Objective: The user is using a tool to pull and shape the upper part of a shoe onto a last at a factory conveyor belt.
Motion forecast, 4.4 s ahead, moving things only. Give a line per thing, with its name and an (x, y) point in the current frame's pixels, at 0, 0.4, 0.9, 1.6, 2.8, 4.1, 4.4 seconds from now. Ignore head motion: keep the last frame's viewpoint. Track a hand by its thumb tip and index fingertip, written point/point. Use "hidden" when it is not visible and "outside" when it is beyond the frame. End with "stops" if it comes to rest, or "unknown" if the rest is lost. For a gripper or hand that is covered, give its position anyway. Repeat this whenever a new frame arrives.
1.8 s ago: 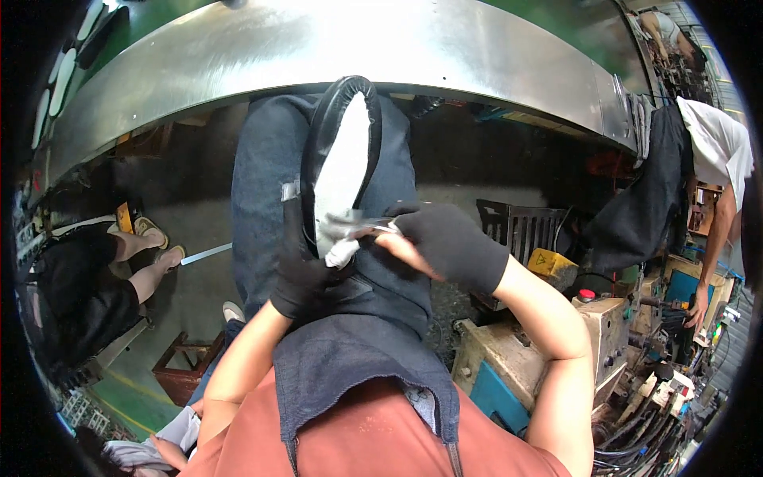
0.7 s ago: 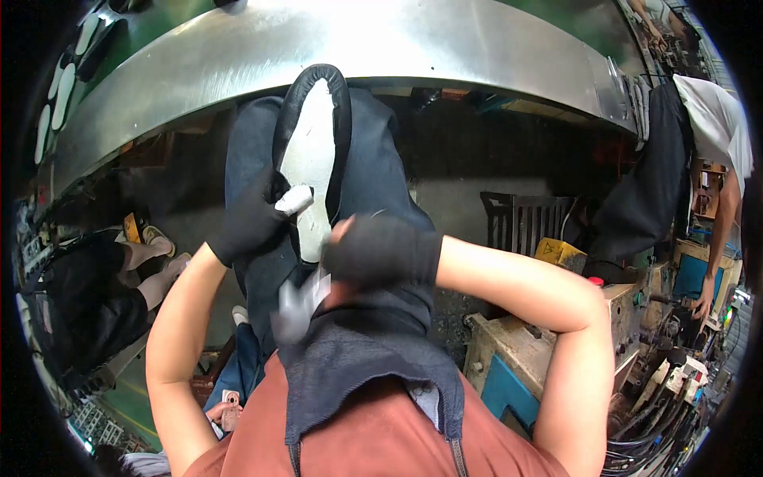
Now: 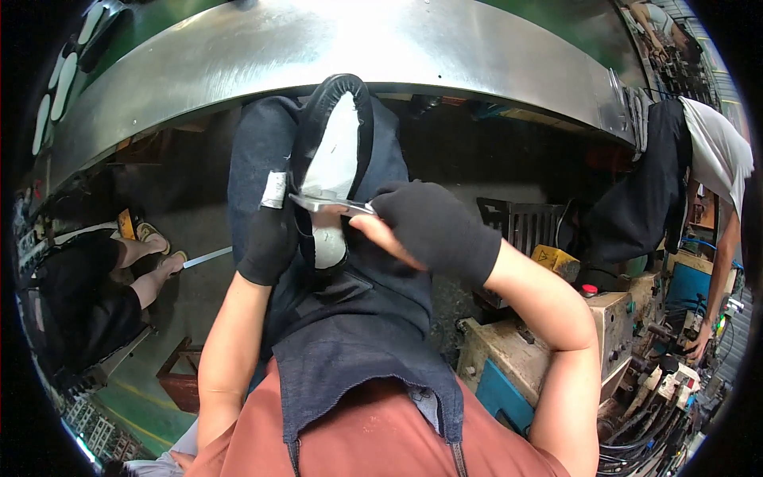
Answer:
metal lasting pliers: (337, 207) (367, 201) (307, 269) (351, 190) (387, 181) (397, 153) (400, 166)
black leather shoe on last: (331, 167) (338, 164) (327, 166) (338, 163) (335, 173) outside outside
left hand: (287, 192)/(295, 178) (310, 182)/(302, 153) (312, 187)/(287, 153) (299, 149)/(313, 138) (345, 221)/(313, 149) outside outside
right hand: (359, 224)/(380, 222) (389, 222)/(413, 217) (335, 273)/(362, 252) (361, 213)/(375, 215) (390, 212)/(386, 237) (410, 146)/(385, 171) (413, 170)/(388, 200)

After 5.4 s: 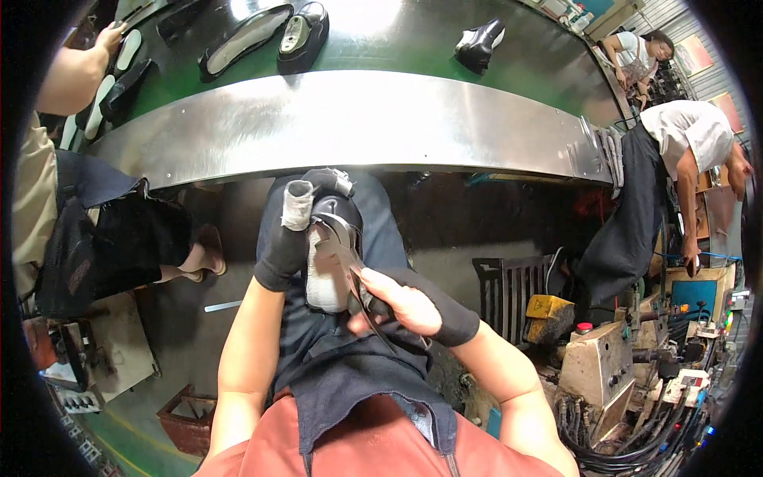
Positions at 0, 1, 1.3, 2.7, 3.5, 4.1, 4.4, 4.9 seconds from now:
metal lasting pliers: (347, 260) (353, 247) (356, 243) (351, 285) (366, 292) (342, 345) (384, 333) (395, 289)
black leather shoe on last: (333, 253) (340, 335) (333, 260) (348, 257) (342, 261) (343, 258) (313, 287) (362, 251)
left hand: (296, 181)/(341, 193) (316, 299)/(336, 265) (305, 211)/(320, 203) (345, 286)/(313, 240) (326, 314)/(323, 297) (351, 325)/(321, 279) (272, 319)/(254, 256) (346, 293)/(321, 257)
right hand: (363, 279)/(348, 298) (371, 387)/(365, 363) (359, 282)/(360, 300) (367, 300)/(368, 289) (378, 305)/(386, 306) (363, 350)/(381, 335) (405, 341)/(408, 334) (409, 309)/(414, 316)

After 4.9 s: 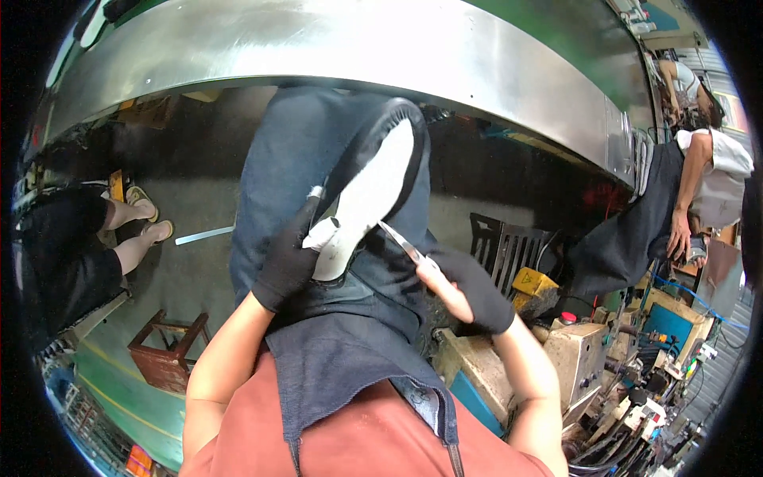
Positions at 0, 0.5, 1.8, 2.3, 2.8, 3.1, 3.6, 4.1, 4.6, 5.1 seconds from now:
metal lasting pliers: (403, 244) (366, 220) (400, 205) (406, 208) (385, 200) (399, 192) (408, 199) (436, 226) (405, 185) (408, 171)
black leather shoe on last: (370, 191) (354, 173) (374, 179) (359, 184) (361, 181) (366, 193) (361, 195) (353, 192) outside outside
left hand: (342, 239)/(317, 190) (330, 200)/(334, 185) (371, 180)/(347, 148) (328, 160)/(352, 148) (375, 196)/(357, 147) (365, 234)/(344, 156) (371, 228)/(344, 163) (369, 204)/(342, 149) outside outside
right hand: (418, 272)/(419, 279) (388, 235)/(407, 223) (416, 231)/(420, 240) (424, 234)/(435, 237) (444, 238)/(441, 231) (419, 223)/(421, 222) (415, 234)/(415, 225) (437, 242)/(400, 268) (410, 192)/(394, 194) (420, 171)/(393, 190)

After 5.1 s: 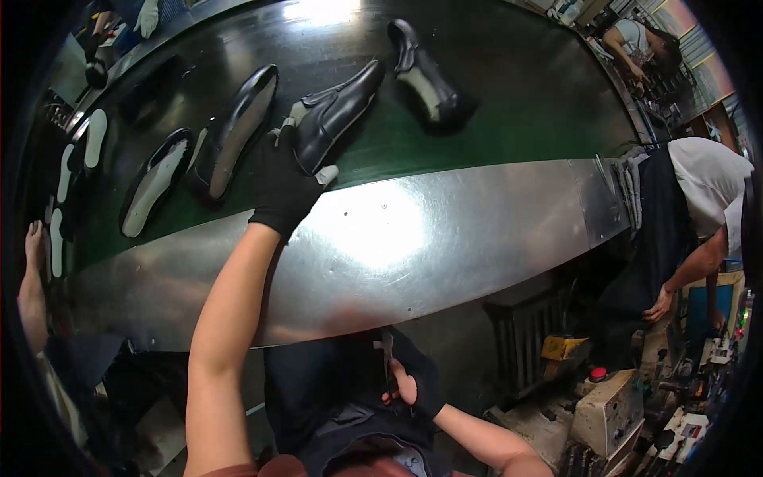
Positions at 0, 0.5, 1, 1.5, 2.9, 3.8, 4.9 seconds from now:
metal lasting pliers: (387, 355) (406, 379) (372, 444) (341, 429) hidden (362, 391) (363, 406)
black leather shoe on last: (235, 134) (269, 313) (312, 410) (329, 417) (352, 456) (346, 392) (352, 378)
black leather shoe on last: (334, 113) (223, 151) (223, 151) (223, 151) hidden hidden hidden
left hand: (308, 155)/(288, 125) (214, 386)/(201, 353) (260, 438)/(283, 404) (301, 432)/(317, 410) (300, 437)/(321, 418) (323, 415)/(303, 393) (352, 423)/(312, 400)
right hand: (396, 356)/(380, 373) (413, 388)/(394, 404) (389, 463)/(373, 466) (350, 449)/(351, 450) outside/(375, 475) (380, 413)/(385, 413) (379, 413)/(395, 404)

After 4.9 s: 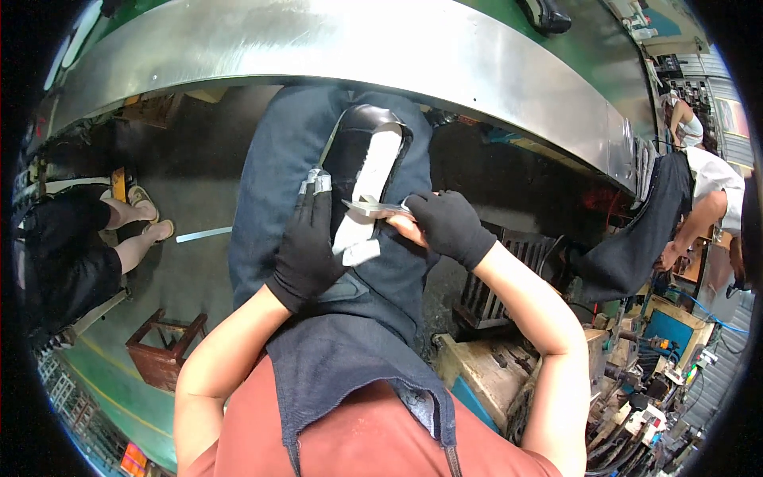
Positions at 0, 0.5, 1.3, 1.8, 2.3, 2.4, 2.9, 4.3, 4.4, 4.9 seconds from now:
metal lasting pliers: (377, 210) (428, 202) (340, 301) (376, 271) (433, 292) (438, 283) (397, 244) (349, 227) (372, 208) (405, 207)
black leather shoe on last: (367, 181) (370, 178) (371, 189) (368, 194) (312, 231) (266, 234) (363, 168) (343, 165) (354, 168) (362, 168)
left hand: (354, 230)/(321, 178) (370, 198)/(332, 148) (356, 262)/(325, 213) (356, 268)/(308, 210) (266, 288)/(241, 212) (268, 238)/(224, 141) (333, 185)/(321, 149) (323, 179)/(318, 154) (310, 136)/(360, 149) (362, 173)/(347, 142)
right hand: (395, 222)/(415, 218) (449, 231)/(477, 228) (376, 320)/(387, 300) (389, 297)/(389, 282) (429, 308)/(428, 318) (435, 302)/(429, 317) (413, 269)/(419, 273) (369, 262)/(385, 249) (390, 239)/(401, 242) (426, 236)/(440, 233)

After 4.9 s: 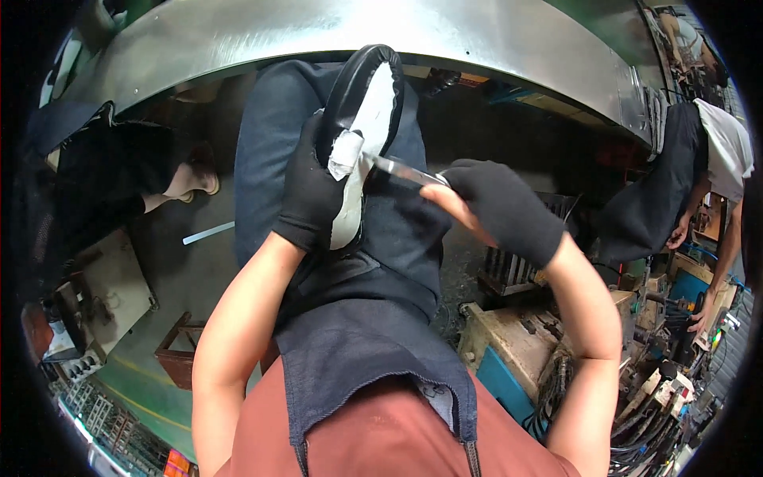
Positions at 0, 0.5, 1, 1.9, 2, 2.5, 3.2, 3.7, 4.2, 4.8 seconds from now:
metal lasting pliers: (403, 172) (433, 211) (362, 147) (377, 134) (374, 135) (399, 147) (355, 162) (348, 146) (354, 187) hidden
black leather shoe on last: (360, 141) (352, 148) (349, 151) outside outside outside outside outside hidden hidden
black leather shoe on last: hidden hidden hidden outside outside outside (331, 165) (327, 160) (313, 165) (335, 288)
left hand: (354, 143)/(336, 115) (322, 132)/(341, 132) (360, 186)/(324, 124) outside outside (263, 12)/(275, 2) (278, 32)/(351, 68) (272, 41)/(351, 83) (222, 74)/(340, 109) (236, 227)/(341, 190)
right hand: (428, 201)/(445, 197) (443, 231)/(446, 241) (380, 185)/(393, 185) (385, 144)/(379, 162) (381, 146)/(373, 165) (394, 170)/(385, 186) (374, 203)/(339, 211) (343, 184)/(334, 206) (362, 209)/(328, 241) (377, 331)/(375, 315)

